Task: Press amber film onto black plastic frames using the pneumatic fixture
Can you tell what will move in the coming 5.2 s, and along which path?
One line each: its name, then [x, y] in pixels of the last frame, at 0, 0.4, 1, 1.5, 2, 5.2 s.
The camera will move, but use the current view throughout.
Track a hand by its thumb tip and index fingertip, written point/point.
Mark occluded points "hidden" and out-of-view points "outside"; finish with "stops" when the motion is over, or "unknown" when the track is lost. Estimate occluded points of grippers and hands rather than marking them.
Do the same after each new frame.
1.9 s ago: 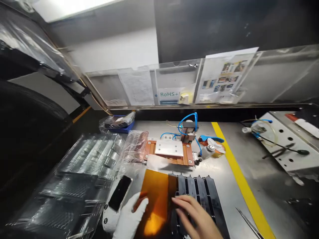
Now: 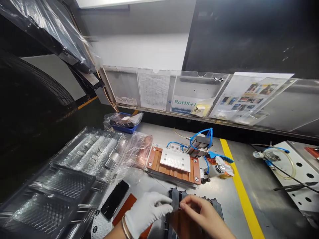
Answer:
amber film sheet: [182, 222] [183, 207] [177, 165] [176, 161] [176, 160] hidden
black plastic frame: [173, 202] [173, 202] [173, 202] [173, 202] [173, 202] [174, 163]
right hand: [181, 203]/[181, 209] [191, 198]/[184, 205] [191, 166]/[195, 177] [187, 159]/[193, 169] [189, 160]/[198, 168] [209, 186]/[206, 178]

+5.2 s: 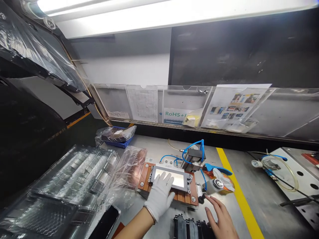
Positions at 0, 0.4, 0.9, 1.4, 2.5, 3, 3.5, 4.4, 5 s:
black plastic frame: [170, 179] [170, 178] [170, 178] [169, 213] [164, 234] outside outside outside outside
left hand: [172, 193]/[174, 179] [165, 190]/[165, 173] [157, 175]/[155, 175] [139, 206]/[142, 195] outside [138, 227]/[141, 231] outside outside outside
right hand: [208, 208]/[204, 198] [204, 203]/[200, 196] [187, 185]/[185, 184] [201, 230]/[194, 219] outside/[179, 237] outside outside outside outside

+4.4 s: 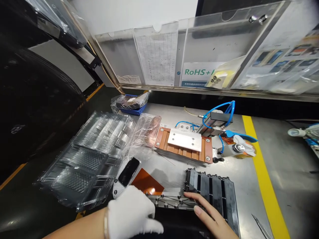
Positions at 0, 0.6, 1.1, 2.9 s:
black plastic frame: [174, 216] [164, 199] [166, 201] [157, 220]
left hand: [160, 222]/[146, 216] [164, 181]/[171, 184] [167, 187]/[168, 176] [172, 190]/[175, 209]
right hand: [193, 204]/[184, 195] [183, 182]/[181, 181] [180, 182]/[177, 185] [181, 197]/[172, 191]

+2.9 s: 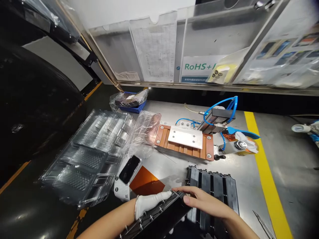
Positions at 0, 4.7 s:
stack of amber film sheets: [147, 183] [139, 195]
black plastic frame: [157, 219] [112, 134]
left hand: [172, 189]/[175, 207] [137, 188]/[143, 187]
right hand: [181, 197]/[172, 190] [154, 202]/[153, 184]

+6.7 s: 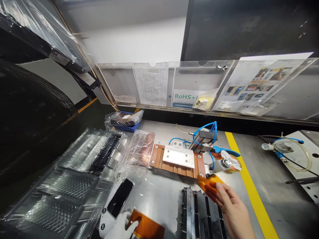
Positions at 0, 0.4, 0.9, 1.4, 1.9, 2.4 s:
stack of amber film sheets: [147, 226] [151, 217] [151, 217] hidden hidden hidden
amber film sheet: [211, 188] [173, 219] [181, 195] [181, 165] [179, 158] [179, 157]
left hand: [137, 218]/[133, 215] [172, 210]/[173, 207] [164, 184]/[164, 188] [166, 158]/[163, 161] [166, 151]/[163, 155] [165, 152]/[164, 154]
right hand: [216, 185]/[212, 185] [175, 204]/[177, 210] [199, 194]/[193, 200] [195, 163]/[199, 173] [191, 155]/[197, 161] [199, 154]/[206, 162]

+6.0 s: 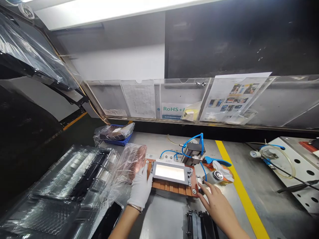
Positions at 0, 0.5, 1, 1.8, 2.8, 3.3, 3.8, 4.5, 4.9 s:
black plastic frame: [171, 173] [169, 187] [166, 225] [172, 222] [166, 223] [162, 231] outside stops
left hand: [151, 175]/[148, 165] [155, 179]/[153, 178] [133, 213]/[137, 193] [131, 214]/[132, 210] [152, 234]/[154, 234] outside outside outside outside
right hand: [199, 192]/[197, 186] [191, 192]/[189, 192] [200, 232]/[192, 211] outside/[195, 229] outside/[184, 230] [185, 238]/[180, 231] outside/[178, 234] outside/[180, 234] outside/[183, 237]

